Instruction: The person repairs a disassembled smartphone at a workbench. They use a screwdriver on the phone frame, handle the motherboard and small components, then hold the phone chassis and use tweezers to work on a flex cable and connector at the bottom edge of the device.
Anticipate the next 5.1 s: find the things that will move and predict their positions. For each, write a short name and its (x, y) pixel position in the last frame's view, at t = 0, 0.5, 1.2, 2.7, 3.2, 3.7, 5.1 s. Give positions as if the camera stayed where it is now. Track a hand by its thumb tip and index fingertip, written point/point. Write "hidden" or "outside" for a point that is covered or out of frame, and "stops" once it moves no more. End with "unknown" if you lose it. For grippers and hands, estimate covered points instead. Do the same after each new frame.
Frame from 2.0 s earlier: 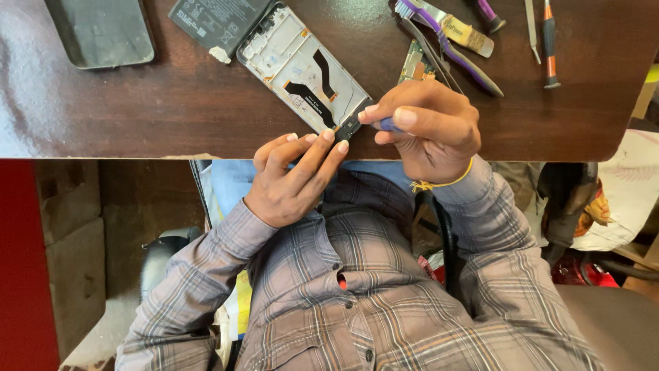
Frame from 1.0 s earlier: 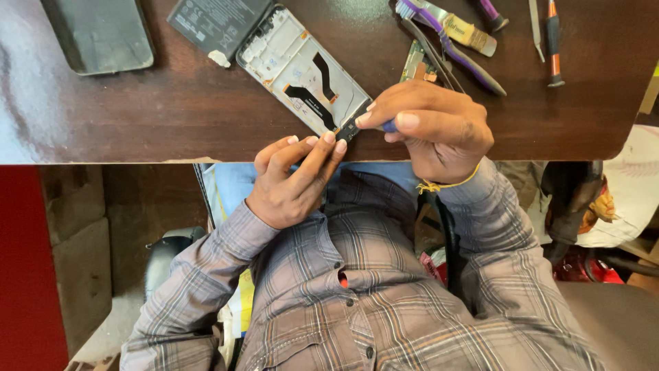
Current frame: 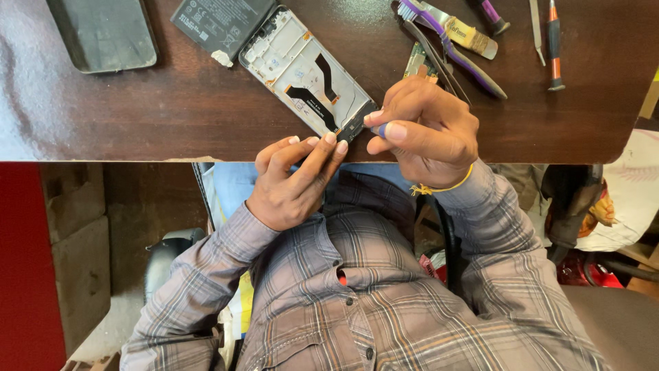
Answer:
blue precision screwdriver: (382, 130) (471, 115) (438, 131) (517, 99) (529, 97) (510, 108) hidden
left hand: (322, 165)/(341, 143) (320, 165)/(343, 144) (318, 170)/(344, 145) (324, 164)/(347, 147) (322, 173)/(351, 149) (331, 174)/(356, 151) (273, 107)/(271, 95)
right hand: (363, 143)/(386, 128) (445, 118)/(537, 85) (418, 135)/(479, 115) (495, 93)/(551, 100) (513, 94)/(540, 108) (498, 104)/(515, 109) (433, 117)/(442, 108)

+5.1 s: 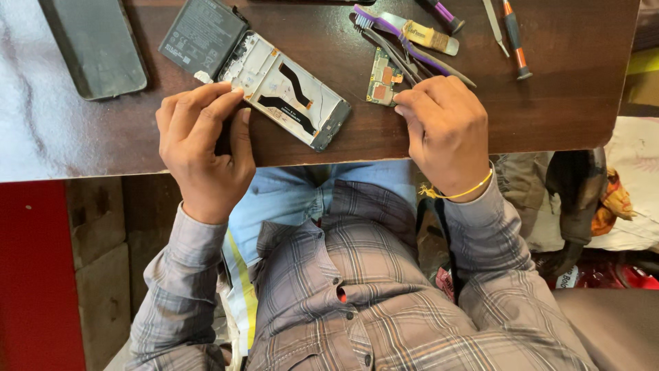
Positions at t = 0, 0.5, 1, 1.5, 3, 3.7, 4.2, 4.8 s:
phone chassis with flex cables: (283, 90) (283, 92) (287, 98) (298, 107) (308, 93) stops
green motherboard with copper shield: (384, 78) (384, 78) (381, 77) hidden (366, 57) (350, 48) (339, 34) (343, 27)
left hand: (243, 110)/(238, 97) (253, 114)/(245, 95) (259, 119)/(256, 96) (261, 123)/(268, 97) unknown
right hand: (397, 108)/(402, 98) (387, 107)/(399, 96) (389, 106)/(397, 99) (415, 78)/(420, 75) (355, 19)/(361, 15) (346, 1)/(346, 7) outside (351, 14)/outside

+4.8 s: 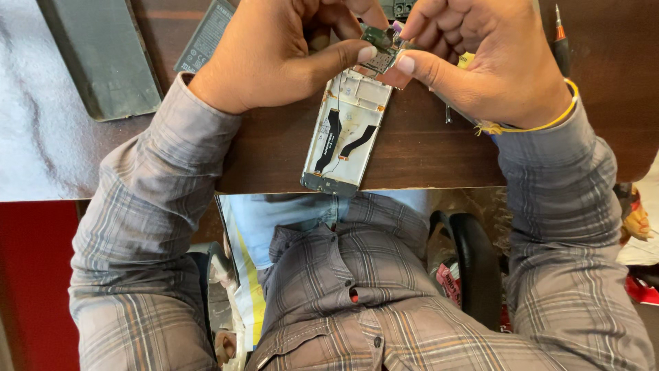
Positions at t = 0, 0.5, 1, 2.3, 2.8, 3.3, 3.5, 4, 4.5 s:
phone chassis with flex cables: (347, 132) (347, 132) (347, 132) (347, 132) (347, 132) (347, 132) (347, 132) (333, 161) (331, 160)
green motherboard with copper shield: (383, 57) (387, 52) (395, 54) (415, 62) (430, 123) (422, 129) (418, 135) (407, 143) (404, 137)
left hand: (362, 53)/(363, 27) (358, 50)/(364, 29) (373, 56)/(375, 31) (377, 67)/(378, 42) (388, 119)/(406, 105) (386, 128)/(388, 112) (381, 134)/(383, 120) (368, 137)/(378, 125) (357, 129)/(369, 127)
right hand: (402, 59)/(410, 37) (408, 52)/(414, 34) (416, 50)/(426, 42) (441, 55)/(450, 46) unknown

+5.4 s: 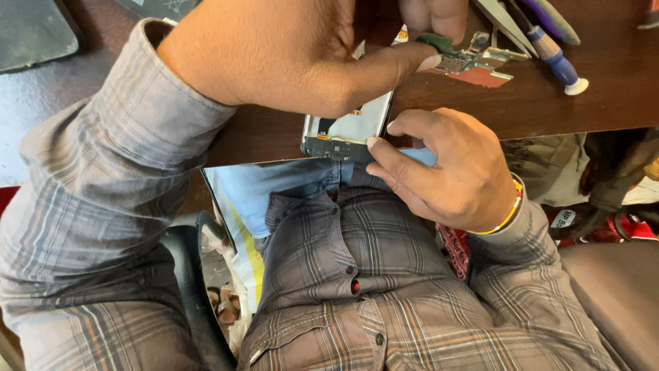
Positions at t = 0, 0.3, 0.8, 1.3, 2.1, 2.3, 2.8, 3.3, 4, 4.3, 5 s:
phone chassis with flex cables: (355, 111) (356, 103) (359, 92) (382, 74) (386, 75) (414, 38) hidden hidden hidden hidden hidden
green motherboard with copper shield: (471, 61) (465, 41) (444, 15) (434, 7) (422, 15) outside hidden hidden hidden hidden hidden
left hand: (393, 53)/(422, 45) (385, 45)/(406, 35) (403, 24)/(391, 2) outside (326, 159)/(324, 109) (317, 175)/(326, 102) unknown
right hand: (373, 167)/(372, 147) (368, 163)/(370, 140) (366, 167)/(374, 124) (377, 182)/(391, 144) (372, 204)/(392, 182) (392, 244)/(451, 197) unknown

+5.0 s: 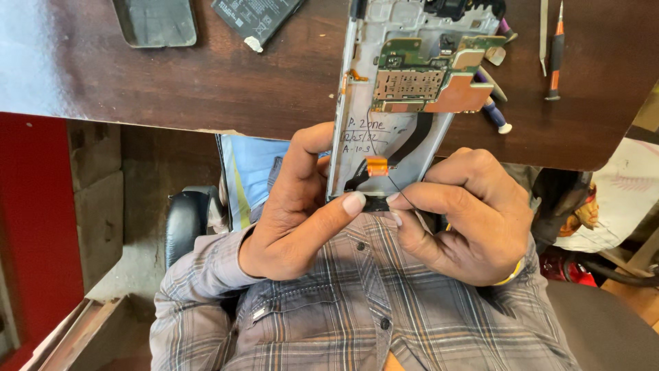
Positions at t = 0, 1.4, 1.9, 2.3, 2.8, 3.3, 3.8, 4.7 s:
phone chassis with flex cables: (405, 101) (420, 98) (417, 101) (413, 98) (401, 100) (411, 108) (425, 120) (426, 118)
green motherboard with copper shield: (432, 77) (453, 71) (449, 72) (445, 68) (428, 71) (440, 82) (458, 100) (458, 96)
left hand: (353, 201)/(352, 136) (348, 194)/(365, 128) (352, 194)/(363, 129) (350, 192)/(361, 127) (351, 189)/(359, 128) (354, 208)/(371, 139) (357, 217)/(374, 141) (356, 211)/(383, 137)
right hand: (391, 207)/(404, 192) (394, 193)/(394, 180) (394, 195)/(394, 186) (388, 195)/(390, 185) (380, 199)/(385, 189) (384, 195)/(386, 190) (383, 199)/(387, 190) (400, 200)/(412, 189)

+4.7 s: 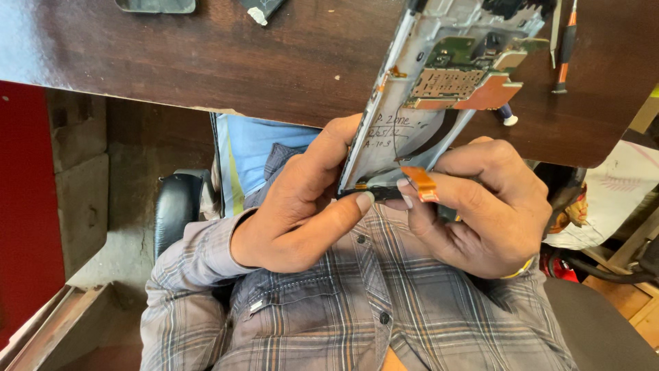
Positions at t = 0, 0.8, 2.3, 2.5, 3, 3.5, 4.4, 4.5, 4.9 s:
phone chassis with flex cables: (435, 100) (417, 95) (389, 77) (391, 77) (392, 77) (390, 67) (359, 42) (360, 39) (354, 41)
green motherboard with copper shield: (471, 76) (450, 77) (423, 56) (421, 55) (425, 57) (417, 48) (377, 17) (379, 15) (371, 14)
left hand: (357, 197)/(389, 118) (345, 182)/(376, 123) (355, 162)/(370, 108) (354, 161)/(368, 107) (359, 160)/(366, 102) (356, 151)/(365, 94) (350, 121)/(351, 55) (349, 119)/(350, 54) (347, 102)/(351, 52)
right hand: (402, 187)/(417, 175) (408, 181)/(401, 183) (399, 170)/(405, 154) (389, 172)/(400, 153) (388, 163)/(398, 149) (388, 154)/(399, 146) (375, 113)/(390, 106) stops

